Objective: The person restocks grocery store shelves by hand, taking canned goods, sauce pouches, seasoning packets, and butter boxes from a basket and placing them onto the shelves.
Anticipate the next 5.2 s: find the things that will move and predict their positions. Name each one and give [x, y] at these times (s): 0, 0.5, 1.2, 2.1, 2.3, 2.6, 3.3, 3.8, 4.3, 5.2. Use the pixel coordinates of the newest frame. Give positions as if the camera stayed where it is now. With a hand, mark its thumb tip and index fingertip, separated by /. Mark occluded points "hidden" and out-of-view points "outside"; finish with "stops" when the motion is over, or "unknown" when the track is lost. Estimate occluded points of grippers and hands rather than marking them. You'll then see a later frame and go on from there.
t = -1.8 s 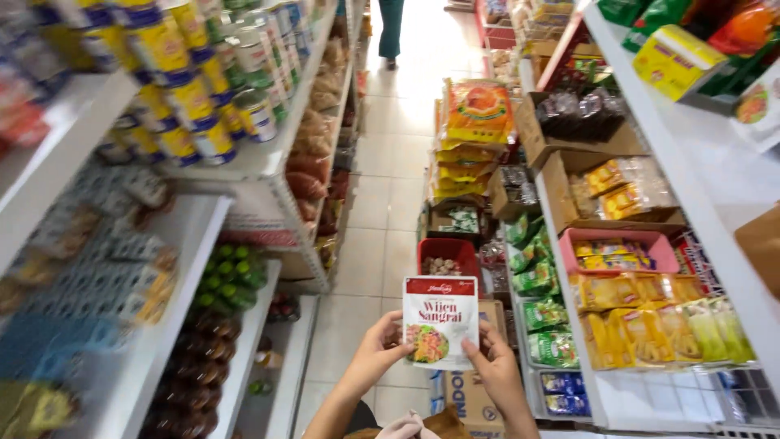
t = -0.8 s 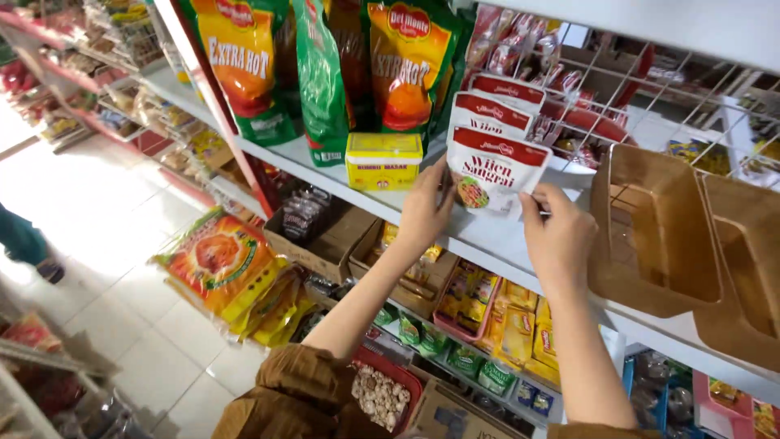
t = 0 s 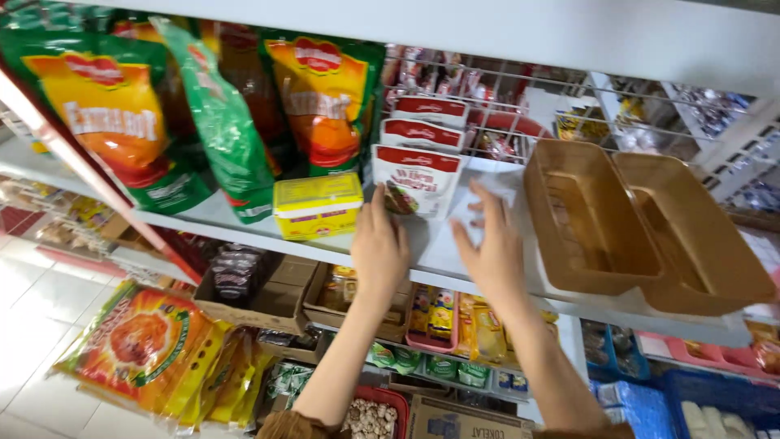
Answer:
white Wijen Sangrai sesame pouch: [417, 183] [385, 133] stops
left hand: [399, 225]/[379, 186] [513, 423]/[520, 410] outside outside outside outside unknown
right hand: [452, 223]/[474, 186] outside outside outside outside outside unknown

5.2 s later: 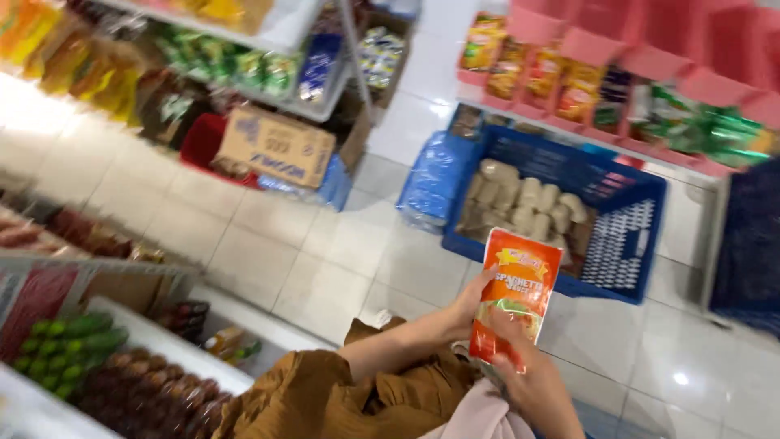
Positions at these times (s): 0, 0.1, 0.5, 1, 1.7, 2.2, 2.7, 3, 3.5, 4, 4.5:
orange spaghetti sauce pouch: [513, 299] [475, 284] [324, 224] [215, 155] [91, 13] outside outside outside outside outside hidden
left hand: [496, 269]/[529, 281] [458, 254]/[491, 267] [289, 217]/[325, 208] [177, 158]/[205, 145] [79, 8]/[87, 7] outside outside outside outside outside [203, 120]/[211, 108]
right hand: [497, 358]/[497, 317] [485, 318]/[480, 299] [307, 274]/[301, 230] [193, 153]/[172, 131] outside outside outside outside outside [170, 20]/[176, 2] [225, 155]/[235, 141]

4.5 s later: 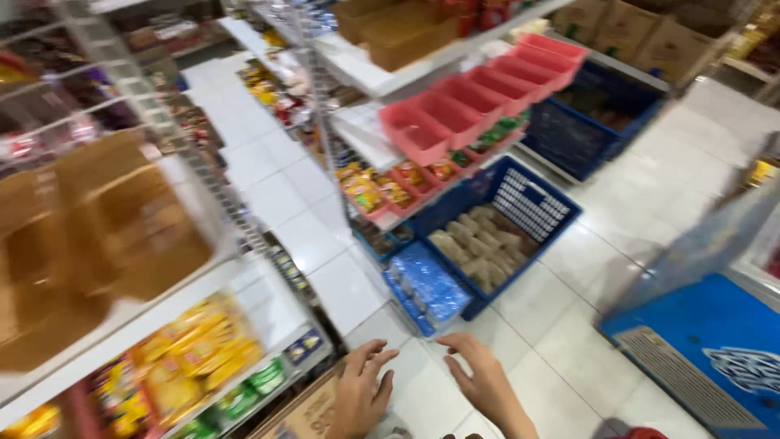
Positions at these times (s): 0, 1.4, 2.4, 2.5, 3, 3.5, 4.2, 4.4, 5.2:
orange spaghetti sauce pouch: hidden outside outside outside outside outside [730, 182] [703, 195] [527, 356]
left hand: [390, 373]/[393, 352] [633, 232]/[646, 218] outside outside outside outside [685, 186]/[715, 184] [664, 202]/[687, 194] [531, 376]/[512, 346]
right hand: [446, 362]/[441, 343] [679, 237]/[684, 229] outside outside outside outside [759, 151]/[752, 126] [697, 187]/[681, 164] [540, 338]/[510, 335]

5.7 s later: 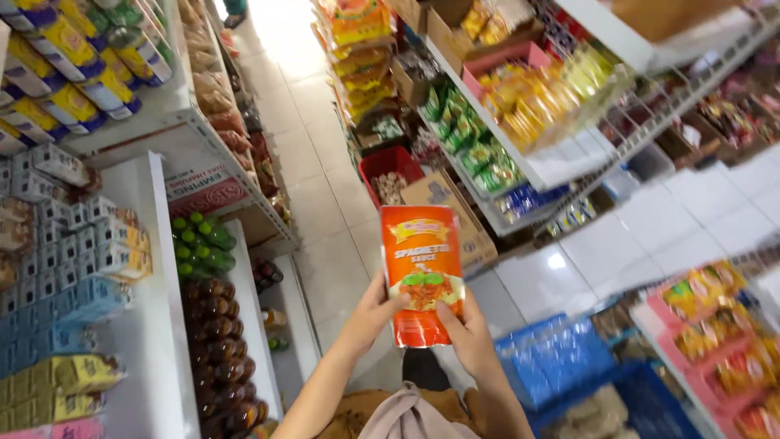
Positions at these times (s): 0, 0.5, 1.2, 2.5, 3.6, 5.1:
orange spaghetti sauce pouch: [423, 276] [486, 31] outside outside hidden hidden
left hand: [408, 294]/[404, 260] [463, 92]/[449, 41] outside [511, 164]/[530, 162] outside outside
right hand: [440, 305]/[440, 280] [513, 59]/[519, 40] outside [525, 252]/[548, 258] outside outside

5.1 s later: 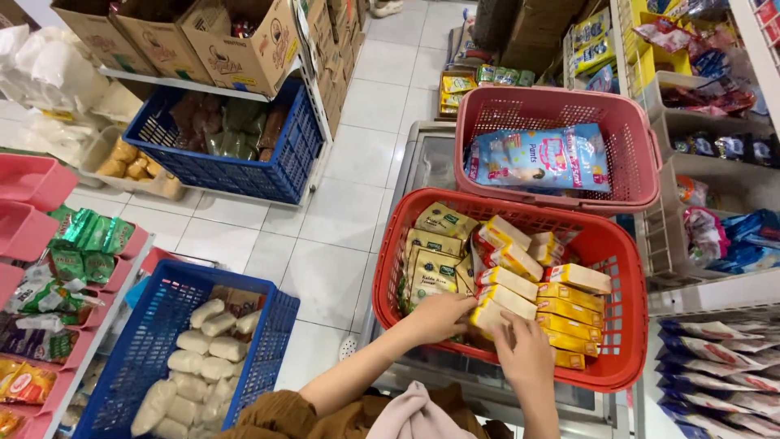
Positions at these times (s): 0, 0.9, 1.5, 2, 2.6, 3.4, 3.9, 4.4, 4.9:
yellow and red butter box: [495, 320] outside outside outside outside hidden hidden outside outside
left hand: [471, 331]/[475, 305] [292, 407]/[343, 371] outside outside outside outside outside outside outside
right hand: [493, 325]/[504, 311] outside/[310, 388] outside outside outside outside outside outside outside

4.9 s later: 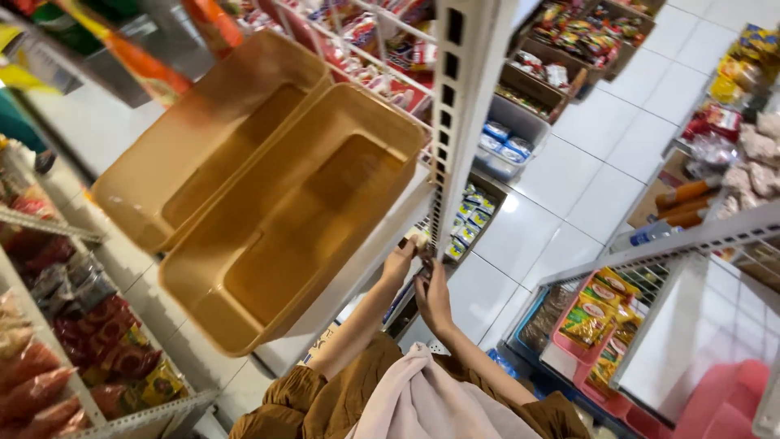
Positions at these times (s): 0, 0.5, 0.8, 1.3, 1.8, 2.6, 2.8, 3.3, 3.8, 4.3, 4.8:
left hand: [414, 237]/[415, 244] [435, 222]/[427, 220] [407, 265]/[403, 250] outside/[432, 430] outside outside outside outside outside outside outside
right hand: [417, 276]/[428, 254] [425, 307]/[440, 289] [462, 349]/[479, 332] outside outside outside outside unknown

